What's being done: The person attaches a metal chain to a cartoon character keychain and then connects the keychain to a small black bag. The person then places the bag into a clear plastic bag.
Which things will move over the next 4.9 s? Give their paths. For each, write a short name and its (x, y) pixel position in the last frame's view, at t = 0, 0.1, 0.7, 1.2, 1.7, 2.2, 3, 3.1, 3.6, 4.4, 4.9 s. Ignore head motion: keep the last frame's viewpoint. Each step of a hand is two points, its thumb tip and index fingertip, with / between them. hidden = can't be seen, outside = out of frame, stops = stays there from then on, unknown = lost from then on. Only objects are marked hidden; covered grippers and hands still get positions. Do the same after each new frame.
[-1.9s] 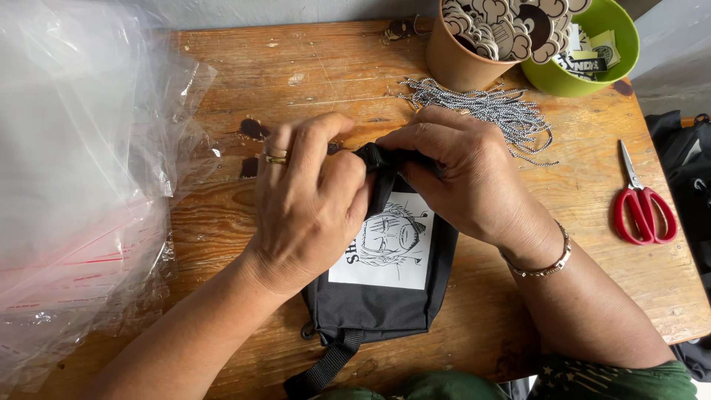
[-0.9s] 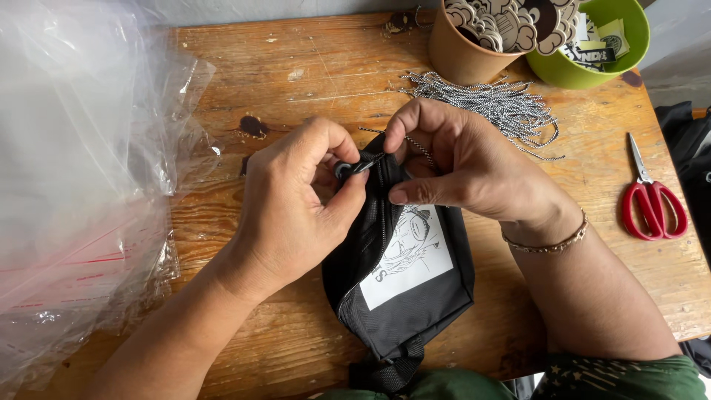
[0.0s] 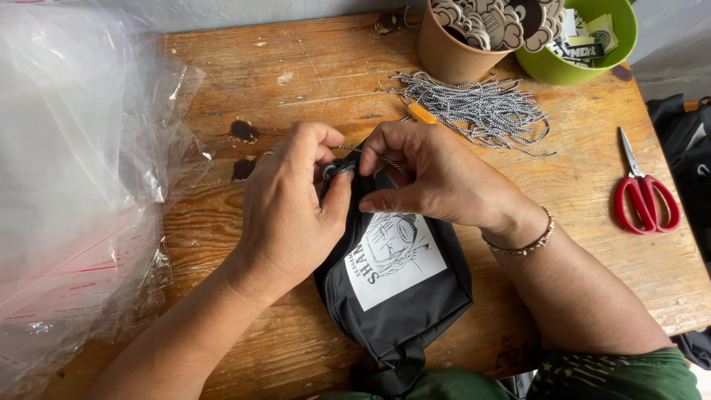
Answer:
small black bag with white Shanks print: (391, 261) (394, 265) (395, 265) (403, 264) (406, 261) stops
cartoon skull-and-crossbones tag: hidden hidden hidden hidden hidden hidden hidden hidden (533, 21) (353, 124) (365, 175)
black-and-white chain cord: (383, 160) (383, 160) (350, 143) (384, 162) (354, 152) (353, 150) hidden hidden hidden hidden (404, 156)
left hand: (341, 175)/(338, 144) (340, 174)/(330, 136) (343, 171)/(320, 140) (340, 173)/(340, 154) (348, 183)/(338, 180) (345, 178)/(339, 179) (343, 154)/(340, 158) (340, 152)/(338, 148) (342, 148)/(338, 148) (338, 133)/(349, 117) (344, 173)/(344, 108)
right hand: (358, 210)/(363, 176) (355, 208)/(359, 179) (350, 186)/(341, 175) (353, 178)/(358, 168) (361, 181)/(364, 171) (359, 178)/(363, 170) (511, 35)/(520, 35) (511, 31)/(519, 34) (528, 17)/(535, 18) (420, 159)/(406, 137) (412, 179)/(416, 63)

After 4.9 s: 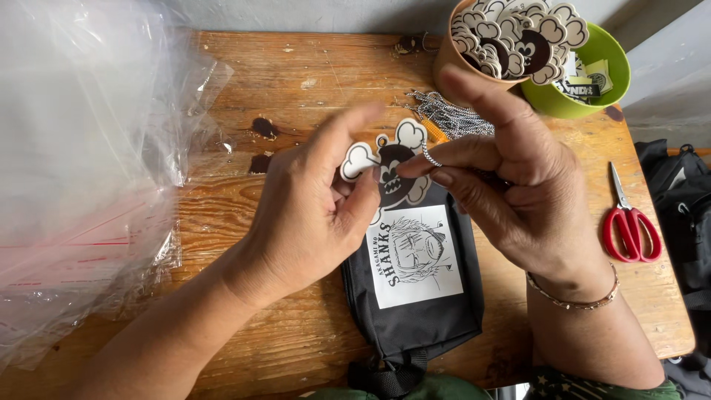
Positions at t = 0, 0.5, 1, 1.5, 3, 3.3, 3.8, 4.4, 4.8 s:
cartoon skull-and-crossbones tag: (391, 172) (398, 159) (415, 161) (427, 161) (427, 161) (431, 161) (436, 169) (434, 171) (442, 168)
black-and-white chain cord: (430, 158) (425, 159) (419, 180) (421, 182) (420, 184) (448, 204) (460, 216) stops
left hand: (372, 168)/(380, 110) (369, 178)/(367, 138) (377, 180)/(394, 147) (390, 197)/(400, 161) (388, 201)/(397, 162) (388, 206)/(402, 163) (400, 214)/(405, 177) (396, 213)/(408, 170) (413, 220)/(421, 175)
right hand: (435, 179)/(450, 76) (435, 174)/(438, 164) (427, 187)/(434, 182) (427, 185)/(435, 190) (424, 191)/(431, 179) (431, 198)/(439, 201) (432, 197)/(438, 200) (431, 201)/(438, 204) (433, 192)/(441, 198)

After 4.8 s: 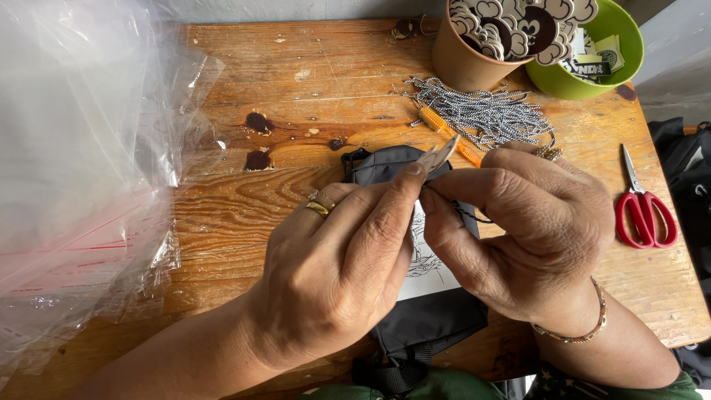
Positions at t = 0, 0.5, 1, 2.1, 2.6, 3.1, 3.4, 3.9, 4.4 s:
small black bag with white Shanks print: (420, 258) (420, 258) (420, 258) (420, 258) (420, 258) (420, 258) (420, 258) (416, 250) (386, 237)
cartoon skull-and-crossbones tag: (433, 161) (432, 182) (391, 215) (384, 249) (393, 232) (391, 207) (394, 192) (437, 236) (426, 198)
black-and-white chain cord: (460, 211) (459, 207) (438, 195) (425, 185) (395, 198) (384, 185) (397, 159) (395, 156) (393, 154)
left hand: (405, 217)/(411, 169) (406, 221)/(415, 206) (394, 194)/(394, 208) (369, 158)/(361, 169) (380, 173)/(375, 179) (363, 161)/(363, 170) (361, 152)/(365, 153) (369, 206)/(338, 187) (366, 179)/(356, 169)
right hand: (427, 186)/(435, 192) (412, 217)/(431, 213) (405, 218)/(410, 212) (448, 219)/(396, 164) (423, 171)/(407, 168) (385, 169)/(375, 170) (405, 169)/(401, 173) (392, 203)/(394, 210) (399, 158)/(399, 166)

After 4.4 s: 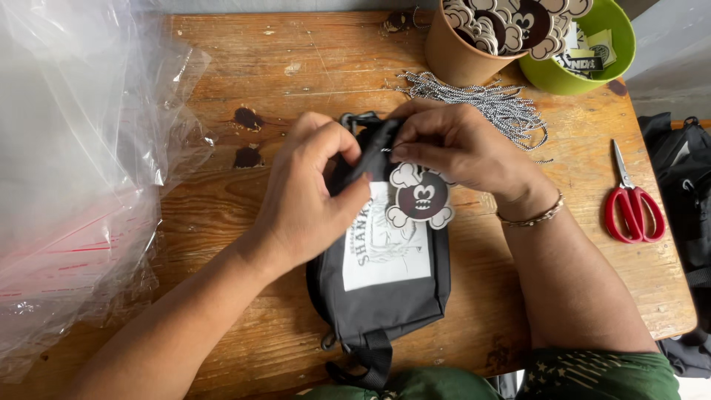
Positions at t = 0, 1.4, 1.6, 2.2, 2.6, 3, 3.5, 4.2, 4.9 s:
small black bag with white Shanks print: (380, 236) (393, 268) (393, 268) (384, 255) (382, 256) (385, 256) (399, 269) (401, 272) (409, 276)
cartoon skull-and-crossbones tag: (421, 196) (431, 222) (428, 226) (422, 220) (419, 224) (428, 213) (421, 235) (422, 238) (420, 243)
black-and-white chain cord: (388, 151) hidden hidden (397, 179) (392, 183) (411, 174) (399, 201) (439, 205) (453, 230)
left hand: (360, 176)/(350, 167) (365, 176)/(355, 186) (368, 183)/(357, 199) (363, 180)/(366, 173) (356, 176)/(360, 185) (344, 173)/(337, 175) (364, 185)/(370, 198) (381, 192)/(382, 195) (395, 203)/(396, 205)
right hand: (393, 155)/(393, 163) (414, 184)/(408, 186) (408, 184)/(406, 187) (405, 178)/(397, 177) (400, 180)/(391, 178) (419, 177)/(416, 172) (408, 203)/(407, 188) (423, 201)/(410, 186) (415, 209)/(420, 204)

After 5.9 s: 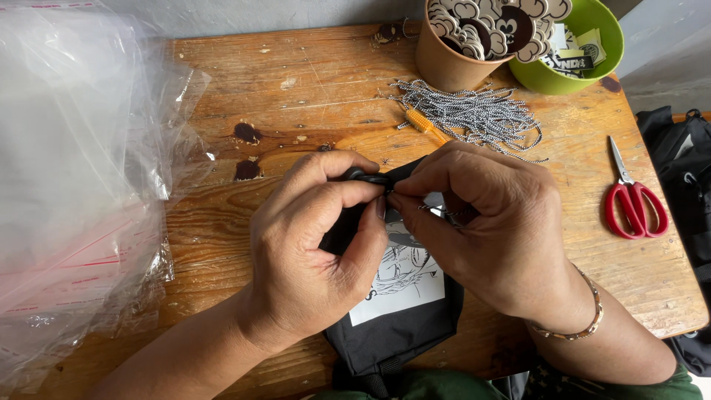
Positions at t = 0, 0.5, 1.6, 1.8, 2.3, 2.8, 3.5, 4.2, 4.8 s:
cartoon skull-and-crossbones tag: (404, 230) (411, 234) (411, 210) (409, 216) (404, 220) (392, 225) (386, 219) (391, 222) (393, 222)
black-and-white chain cord: (433, 209) (433, 200) (416, 171) (410, 179) (401, 183) (396, 191) stops
left hand: (374, 194)/(381, 196) (378, 196)/(377, 189) (360, 186)/(365, 183) (363, 187)/(357, 186) (368, 189)/(372, 181) (366, 185)/(373, 183) (363, 183)/(369, 180) (367, 184)/(369, 181) (370, 180)/(375, 181)
right hand: (397, 196)/(402, 198) (398, 185)/(394, 184) (385, 173)/(390, 176) (383, 178)/(386, 179) (380, 187)/(386, 187) (382, 191)/(382, 186) (379, 181)/(375, 178) (381, 186)/(385, 184) (386, 184)/(393, 182)

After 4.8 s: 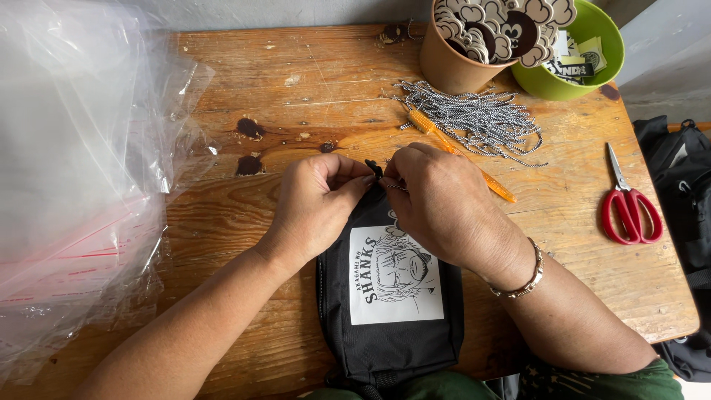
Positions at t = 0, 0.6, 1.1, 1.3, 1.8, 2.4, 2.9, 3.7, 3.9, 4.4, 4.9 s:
cartoon skull-and-crossbones tag: (396, 222) (408, 216) (421, 210) (424, 212) (434, 213) (435, 220) (425, 223) (423, 221) (416, 219) (411, 225) (408, 229)
black-and-white chain cord: (398, 187) (402, 186) (430, 171) (436, 178) (443, 173) (450, 184) (446, 175) (434, 168) (423, 166) (390, 167) (384, 170)
left hand: (373, 180)/(379, 181) (372, 181)/(378, 179) (377, 182)/(384, 182) (377, 185)/(381, 182) (391, 193)/(387, 180) (399, 200)/(380, 184) (395, 201)/(368, 176) (386, 187)/(353, 169) (382, 181)/(358, 182) (369, 185)/(364, 187) (365, 188)/(362, 190)
right hand: (389, 184)/(396, 182) (396, 188)/(399, 185) (406, 173)/(403, 176) (411, 179)/(403, 180) (415, 176)/(407, 174) (410, 191)/(406, 195) (408, 195)/(402, 198) (391, 193)/(389, 188) (383, 187)/(386, 187) (376, 172)/(370, 173) (369, 176)/(366, 177)

